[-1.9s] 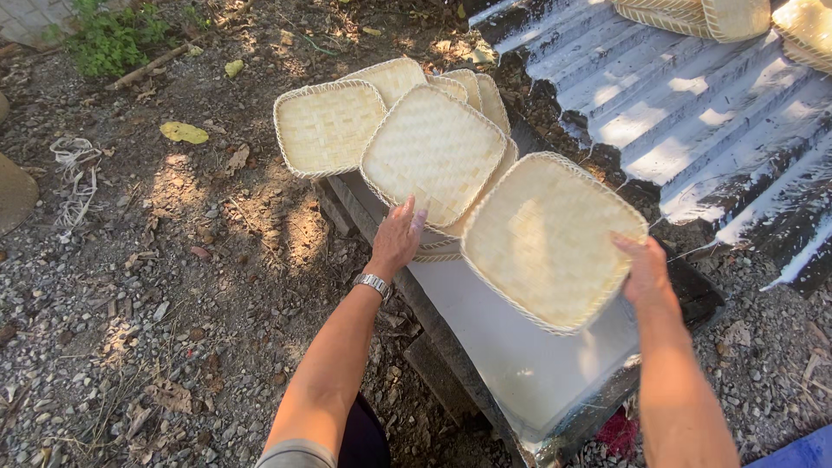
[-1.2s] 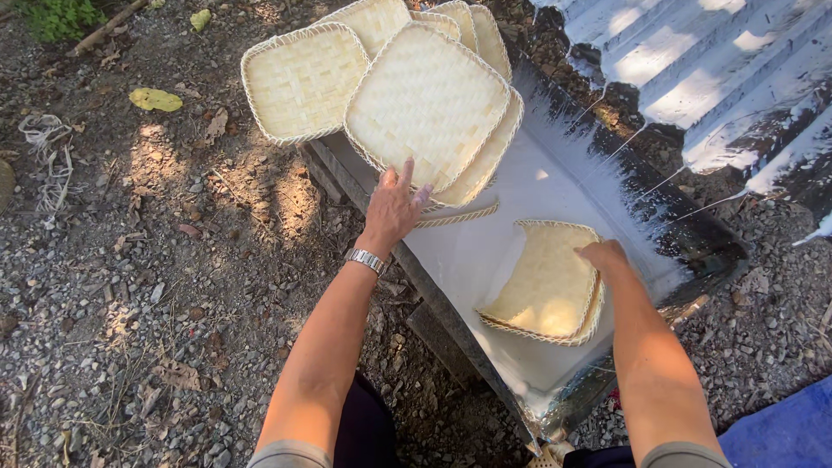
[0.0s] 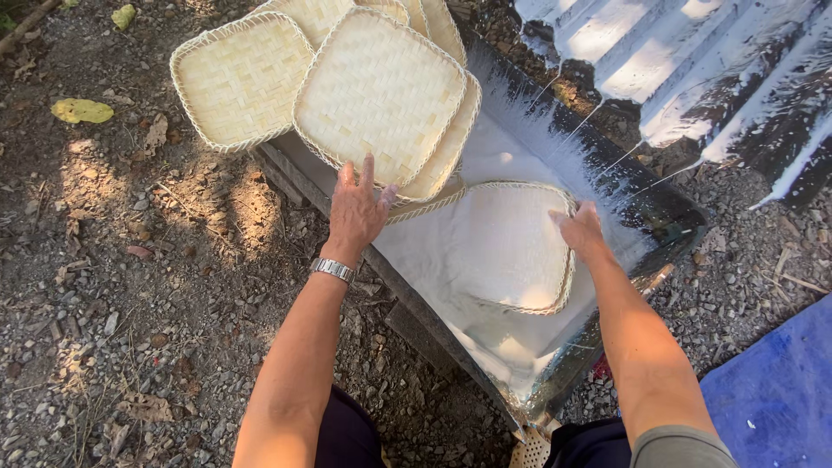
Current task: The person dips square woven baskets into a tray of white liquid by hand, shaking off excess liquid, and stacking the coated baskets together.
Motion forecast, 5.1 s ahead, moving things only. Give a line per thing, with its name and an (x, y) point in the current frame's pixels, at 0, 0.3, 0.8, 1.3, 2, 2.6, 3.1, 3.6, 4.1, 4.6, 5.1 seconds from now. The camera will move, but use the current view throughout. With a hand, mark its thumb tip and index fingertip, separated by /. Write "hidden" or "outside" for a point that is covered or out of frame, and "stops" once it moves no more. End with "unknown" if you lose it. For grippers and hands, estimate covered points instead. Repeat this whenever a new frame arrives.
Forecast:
pair of square woven baskets: (512, 247) (538, 233) (515, 259) (519, 255) (559, 230) (619, 153) hidden hidden hidden hidden hidden
pair of square woven baskets: (383, 104) (383, 104) (383, 104) (383, 104) (383, 104) (383, 104) (383, 104) (383, 104) (389, 106) (532, 231) (501, 258)
left hand: (394, 189)/(365, 154) (437, 195)/(415, 163) (465, 198)/(488, 208) (476, 229)/(486, 229) (477, 228)/(491, 226) (438, 210)/(437, 200) (434, 212)/(434, 206) (332, 164)/(288, 169) (336, 181)/(309, 166) (348, 173)/(326, 154) (354, 166)/(332, 146)
right hand: (551, 214)/(574, 206) (550, 192)/(578, 166) (517, 270)/(515, 241) (569, 241)/(590, 225) (629, 225)/(621, 210) (705, 141)/(720, 98) (522, 54)/(522, 56) (455, 145)/(446, 152) (436, 146)/(450, 136) (587, 228)/(580, 212) (524, 255)/(541, 248)

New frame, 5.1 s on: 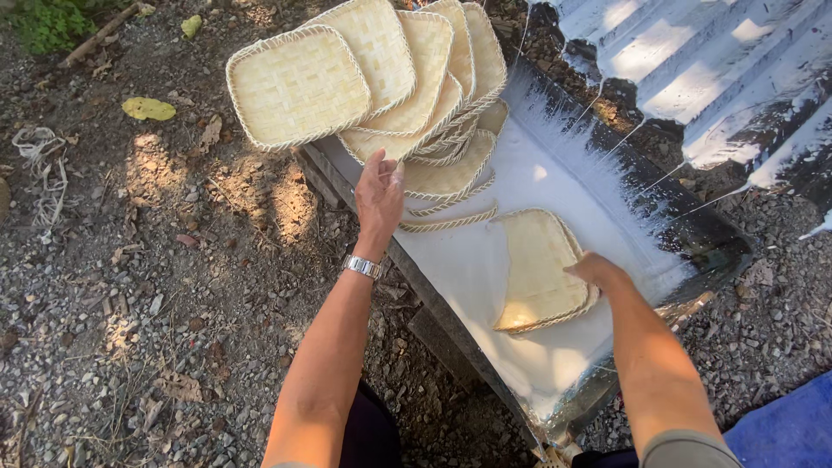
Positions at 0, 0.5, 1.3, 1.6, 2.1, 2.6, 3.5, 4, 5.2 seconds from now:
pair of square woven baskets: (536, 270) (511, 279) (535, 268) (531, 279) (574, 250) (580, 258) (557, 263) (605, 253) outside
left hand: (401, 167)/(381, 148) (483, 229)/(479, 215) (461, 223)/(449, 208) (458, 226)/(452, 215) (535, 213)/(534, 207) (563, 216)/(557, 220) (502, 210)/(503, 207) (491, 212)/(506, 204) (474, 211)/(465, 200)
right hand: (561, 269)/(578, 263) (560, 285)/(567, 284) (565, 280)/(576, 280) (575, 295)/(575, 294) (600, 246)/(605, 255) (572, 226)/(587, 229) (599, 239)/(603, 242) (636, 218)/(610, 207) outside

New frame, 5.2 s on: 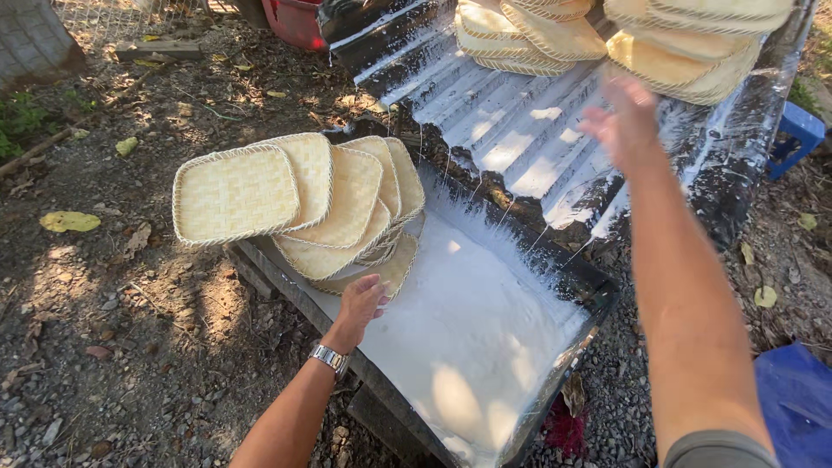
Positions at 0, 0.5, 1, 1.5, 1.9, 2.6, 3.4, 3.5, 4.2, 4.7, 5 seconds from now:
bunch of rectangular woven baskets: (293, 195) (293, 195) (293, 195) (290, 204) (300, 202) (436, 313) (457, 352) (457, 350) (458, 362) (449, 350) (457, 342)
left hand: (386, 285)/(380, 278) (346, 268)/(331, 255) (290, 262)/(258, 261) (212, 230)/(171, 252) (253, 234)/(236, 233) (398, 285)/(398, 287) (422, 320)/(378, 298) (420, 321)/(373, 306) (414, 325)/(403, 331) (416, 324)/(414, 326) (416, 343)/(418, 333)
right hand: (607, 76)/(605, 72) (426, 293)/(434, 290) (378, 256)/(399, 248) (353, 230)/(395, 220) (361, 220)/(369, 208) (499, 330)/(498, 316) (476, 358)/(510, 317) (478, 356)/(510, 317) (480, 336)/(506, 307) (479, 343)/(492, 324) (455, 309)/(465, 260)

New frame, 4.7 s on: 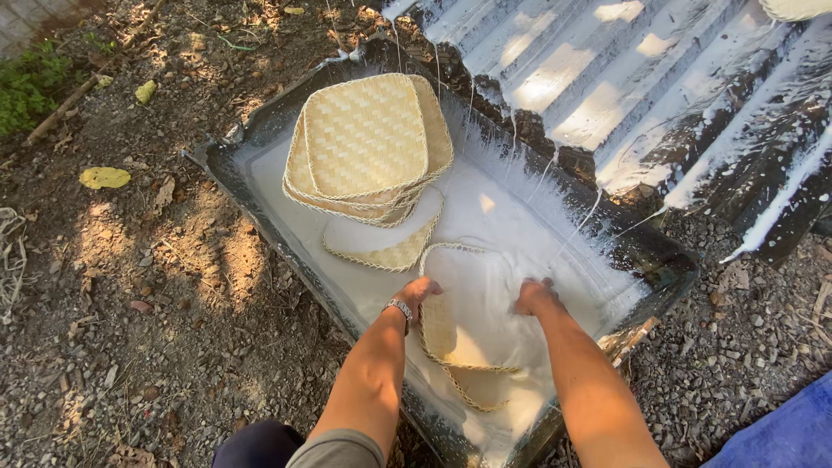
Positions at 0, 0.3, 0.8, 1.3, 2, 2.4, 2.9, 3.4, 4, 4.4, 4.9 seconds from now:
bunch of rectangular woven baskets: (476, 316) (483, 310) (492, 298) (507, 301) (493, 308) (494, 312) (475, 322) (474, 305) (481, 292) (485, 333) (476, 312)
left hand: (442, 284)/(442, 284) (443, 302)/(446, 291) (469, 276)/(465, 267) (441, 270)/(440, 270) (441, 274)/(440, 264) (440, 268)/(437, 258) (465, 285)/(463, 275) (438, 279)/(435, 252) (417, 280)/(406, 241) (438, 331)/(436, 259) (437, 307)/(433, 291)
right hand: (512, 308)/(530, 285) (483, 275)/(498, 217) (507, 266)/(514, 232) (570, 284)/(572, 259) (523, 296)/(507, 229) (534, 299)/(529, 278) (493, 300)/(496, 247) (549, 307)/(560, 253) (529, 289)/(540, 257) (477, 301)/(472, 284) (541, 294)/(550, 270)

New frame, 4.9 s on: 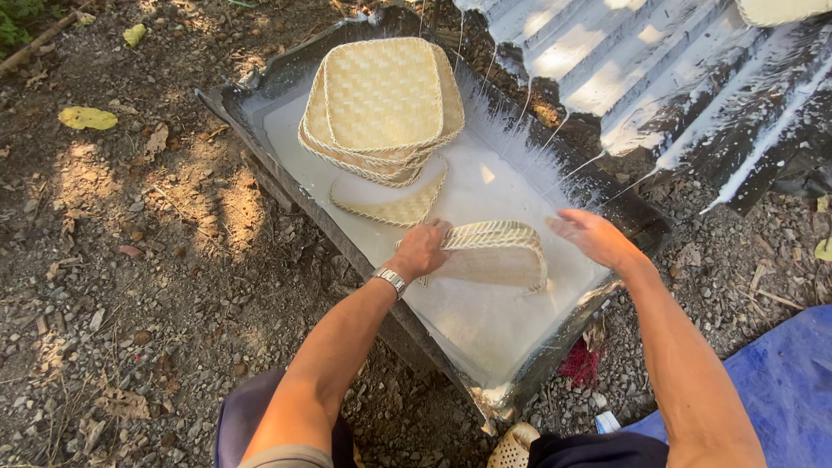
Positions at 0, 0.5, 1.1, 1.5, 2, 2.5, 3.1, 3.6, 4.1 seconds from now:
bunch of rectangular woven baskets: (484, 256) (483, 207) (510, 223) (524, 246) outside outside hidden hidden hidden
stack of square woven baskets: (382, 104) (382, 104) (382, 104) (382, 104) (382, 104) (382, 104) (382, 104) (379, 104) (393, 119)
left hand: (450, 249)/(447, 235) (456, 225)/(448, 205) (532, 291)/(513, 235) (443, 235)/(428, 209) (440, 243)/(428, 227) (394, 208)/(378, 188) (346, 145)/(320, 160) (361, 140)/(344, 154) (355, 146)/(348, 148)
right hand: (551, 231)/(554, 217) (514, 194)/(503, 185) (530, 221)/(533, 203) (567, 222)/(573, 202) outside (482, 250)/(487, 228) (513, 294)/(514, 270) (521, 299)/(525, 278) (513, 228)/(516, 229)

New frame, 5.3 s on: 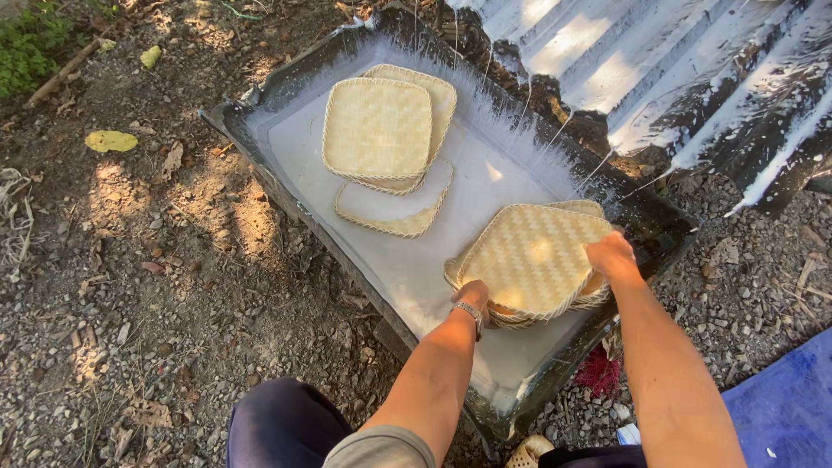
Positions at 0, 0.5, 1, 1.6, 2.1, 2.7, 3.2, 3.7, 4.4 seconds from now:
stack of square woven baskets: (530, 260) (494, 275) (464, 267) (489, 272) (484, 269) (492, 277) (487, 304) (485, 296) (480, 286)
left hand: (490, 301)/(477, 289) (456, 312)/(443, 303) (424, 266)/(391, 283) (436, 281)/(409, 282) (447, 271)/(438, 265) (456, 255)/(465, 227) (463, 270)/(473, 213) (461, 270)/(450, 249) (424, 268)/(413, 258)
right hand: (584, 247)/(607, 240) (547, 291)/(550, 281) (529, 291)/(535, 292) (485, 246)/(497, 221) (486, 250)/(476, 202) (497, 243)/(505, 204) (469, 263)/(481, 240) (514, 285)/(502, 246) (459, 323)/(449, 241)

